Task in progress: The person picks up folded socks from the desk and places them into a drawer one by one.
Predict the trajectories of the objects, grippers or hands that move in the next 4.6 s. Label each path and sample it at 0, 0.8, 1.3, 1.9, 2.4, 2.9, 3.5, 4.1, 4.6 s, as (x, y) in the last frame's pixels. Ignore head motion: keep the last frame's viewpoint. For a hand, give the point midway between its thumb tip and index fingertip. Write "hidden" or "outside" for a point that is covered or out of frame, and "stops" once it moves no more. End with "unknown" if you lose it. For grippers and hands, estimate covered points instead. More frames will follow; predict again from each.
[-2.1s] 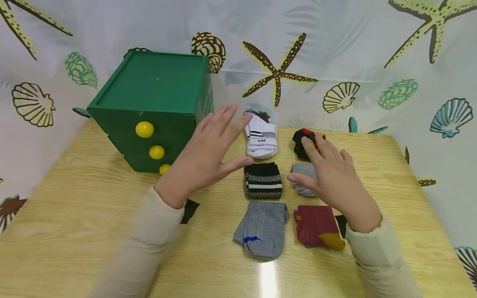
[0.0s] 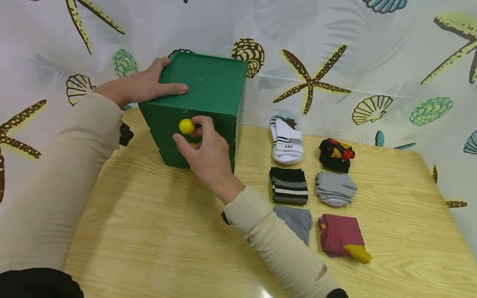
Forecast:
green drawer with yellow knob: (188, 123) (189, 122) (190, 122) (190, 122) (192, 122) (188, 130) (185, 137) (180, 143) (178, 146)
right hand: (177, 131) (178, 127) (178, 129) (176, 126) (178, 127) (173, 140) (167, 153) (162, 167) (158, 174)

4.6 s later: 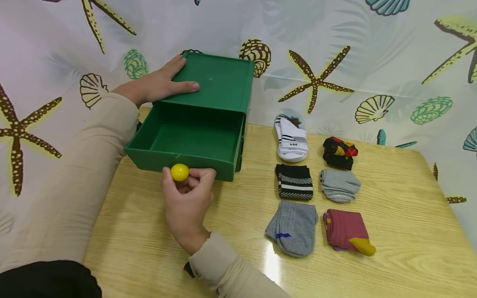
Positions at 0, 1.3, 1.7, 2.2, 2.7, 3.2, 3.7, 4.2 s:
green drawer with yellow knob: (188, 143) (199, 150) stops
light gray folded socks: (340, 185) (340, 185) (340, 185) (340, 186) (346, 169) (324, 142) (242, 126) (188, 131)
right hand: (171, 169) (320, 162) (320, 173) (318, 177) (329, 159) (311, 133) (241, 114) (187, 122)

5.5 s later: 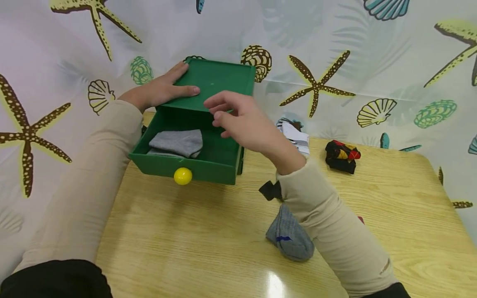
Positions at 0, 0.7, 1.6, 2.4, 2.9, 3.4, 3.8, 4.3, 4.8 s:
maroon and yellow folded socks: (361, 220) (361, 220) (346, 235) (339, 198) (296, 160) (233, 125) (210, 127) (207, 138) (208, 144)
right hand: (201, 115) (306, 156) (318, 219) (316, 182) (280, 144) (227, 115) (205, 117) (204, 126) (205, 136)

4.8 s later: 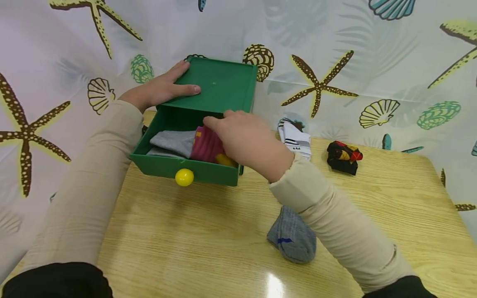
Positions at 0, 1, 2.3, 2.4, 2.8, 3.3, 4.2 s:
green drawer with yellow knob: (188, 163) (188, 163) (190, 154) (191, 152) (195, 145) (198, 135) (204, 121)
maroon and yellow folded socks: (209, 145) (216, 137) (216, 137) (216, 137) (216, 137) (216, 137) hidden
right hand: (206, 136) (194, 154) (175, 164) (177, 162) (183, 156) (188, 143) (192, 126)

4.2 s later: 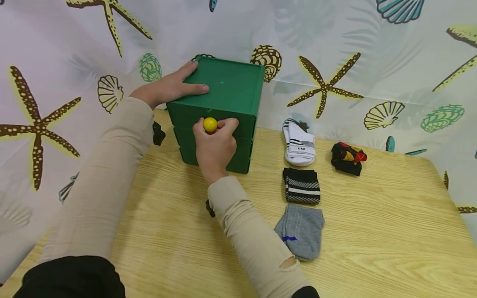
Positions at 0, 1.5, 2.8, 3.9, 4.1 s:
green drawer with yellow knob: hidden (212, 144) (208, 157) (205, 169) (204, 169)
right hand: (201, 124) (199, 145) (195, 164) (187, 188) (189, 192)

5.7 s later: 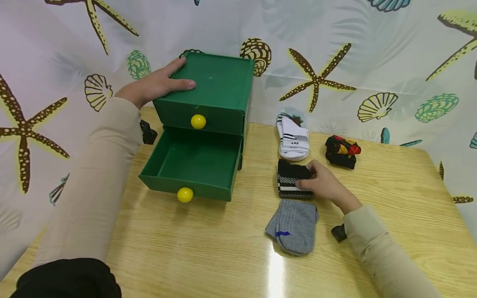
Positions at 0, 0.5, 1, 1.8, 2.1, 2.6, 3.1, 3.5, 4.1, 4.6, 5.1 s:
black socks with white stripes: (295, 180) (289, 165) (257, 153) (176, 164) stops
gray socks with blue mark: (294, 227) (294, 227) (294, 227) (294, 227) (294, 227) (294, 227) (294, 227) (294, 227) (288, 207) (289, 173) (249, 157)
right hand: (283, 175) (276, 162) (245, 147) (179, 156) (176, 157) (184, 150) (250, 163) (281, 200) (277, 181) (276, 164) (243, 144)

